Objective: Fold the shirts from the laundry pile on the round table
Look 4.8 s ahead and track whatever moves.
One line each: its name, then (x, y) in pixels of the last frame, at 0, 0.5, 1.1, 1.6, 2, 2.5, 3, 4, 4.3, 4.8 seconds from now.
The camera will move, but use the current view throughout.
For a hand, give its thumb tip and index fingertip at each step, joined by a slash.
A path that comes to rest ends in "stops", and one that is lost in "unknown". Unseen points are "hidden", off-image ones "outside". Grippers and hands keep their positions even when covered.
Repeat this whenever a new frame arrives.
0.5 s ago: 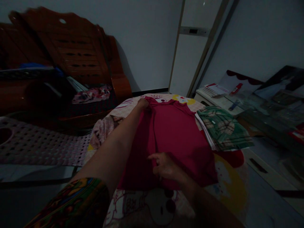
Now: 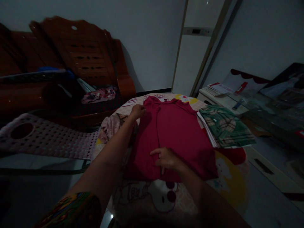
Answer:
magenta short-sleeved shirt: (172, 136) (170, 137) (172, 137) (172, 136) (171, 136) (173, 136) (165, 136) (164, 136) stops
left hand: (144, 111)/(146, 112) (136, 139)/(129, 145) (134, 152)/(130, 153) (171, 142)/(171, 131) (173, 143)/(172, 133) (179, 153)/(181, 141) (181, 150)/(177, 136) (181, 163)/(186, 161) (178, 167)/(188, 165) (175, 169)/(179, 172)
right hand: (155, 165)/(148, 156) (155, 168)/(151, 155) (158, 170)/(152, 161) unknown

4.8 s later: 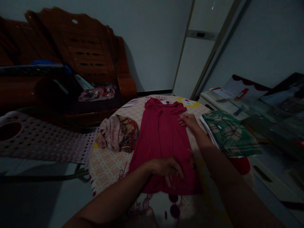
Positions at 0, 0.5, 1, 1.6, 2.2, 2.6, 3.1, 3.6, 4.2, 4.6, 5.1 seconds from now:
magenta short-sleeved shirt: (165, 141) (165, 141) (165, 141) (164, 143) (164, 142) (166, 130) (165, 126) (169, 130) (171, 150) (171, 154) (170, 155)
left hand: (179, 180)/(183, 183) (177, 179)/(181, 182) (176, 183)/(180, 185) (163, 183)/(164, 180) (150, 180)/(159, 174) (148, 143)/(156, 143) (148, 146)/(158, 141) unknown
right hand: (180, 117)/(178, 118) (192, 156)/(190, 151) (184, 161)/(181, 152) (176, 189)/(171, 175) (184, 183)/(173, 178) (189, 145)/(180, 143) (181, 149)/(176, 144) (197, 151)/(193, 153) (194, 178)/(197, 182) (186, 142)/(186, 145) (188, 116)/(185, 114)

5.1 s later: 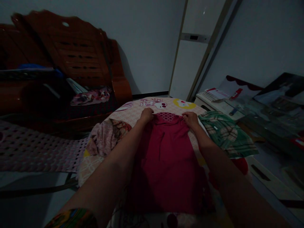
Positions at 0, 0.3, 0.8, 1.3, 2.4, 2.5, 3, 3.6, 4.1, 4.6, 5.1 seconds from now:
left hand: (152, 116)/(154, 114) (151, 115)/(153, 114) (147, 112)/(148, 110) (144, 113)/(146, 110) unknown
right hand: (184, 117)/(181, 116) (181, 116)/(178, 115) (177, 114)/(175, 112) (168, 121)/(165, 122) (156, 133)/(155, 132) (156, 134)/(155, 132) (157, 137)/(154, 133) (159, 134)/(157, 133) (161, 134)/(158, 135) (161, 134)/(159, 135) (160, 138)/(152, 134)

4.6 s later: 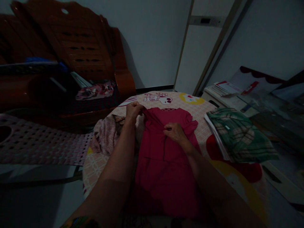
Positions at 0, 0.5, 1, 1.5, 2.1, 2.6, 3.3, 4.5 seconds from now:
left hand: (143, 107)/(140, 109) (158, 106)/(160, 105) (173, 120)/(177, 120) (149, 110)/(150, 108) (151, 115)/(154, 112) (150, 115)/(152, 116) (156, 118)/(160, 116) (165, 124)/(170, 119)
right hand: (166, 132)/(164, 133) (165, 137)/(156, 132) (167, 140)/(163, 140) (167, 128)/(168, 132) (177, 120)/(174, 121) (166, 131)/(164, 133) (174, 120)/(174, 119) (165, 149)/(163, 150)

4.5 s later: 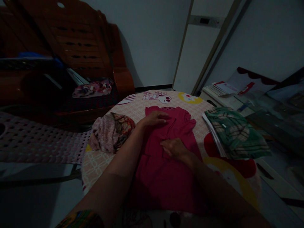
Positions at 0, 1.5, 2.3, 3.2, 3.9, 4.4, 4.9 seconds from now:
left hand: (164, 122)/(169, 118) (165, 124)/(171, 120) (178, 125)/(177, 115) (164, 120)/(166, 112) (164, 117)/(166, 112) (165, 118)/(163, 109) (165, 120)/(169, 117)
right hand: (164, 147)/(162, 148) (169, 137)/(169, 139) (170, 138)/(168, 139) (179, 124)/(175, 124) (189, 110)/(187, 111) (192, 113)/(190, 113) (189, 122)/(190, 126)

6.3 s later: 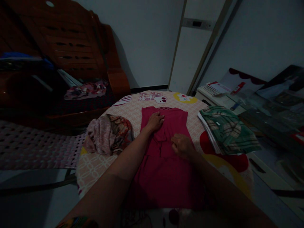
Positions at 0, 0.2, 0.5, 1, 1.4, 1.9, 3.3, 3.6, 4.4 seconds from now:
magenta short-sleeved shirt: (166, 156) (166, 157) (166, 156) (167, 155) (167, 155) (167, 153) (169, 151) (168, 137) (166, 132)
left hand: (163, 120)/(165, 117) (163, 120)/(164, 116) (162, 116)/(164, 113) (159, 101)/(160, 97) (161, 147)/(162, 147) (153, 163)/(153, 156) (157, 142)/(155, 143) (155, 115)/(155, 115) (156, 111)/(155, 110)
right hand: (174, 144)/(172, 145) (172, 142)/(172, 144) (171, 141)/(176, 146) (178, 131)/(179, 138) (187, 158)/(187, 158) (186, 166)/(189, 162) (192, 145)/(192, 147) (184, 119)/(183, 118) (176, 114)/(175, 111)

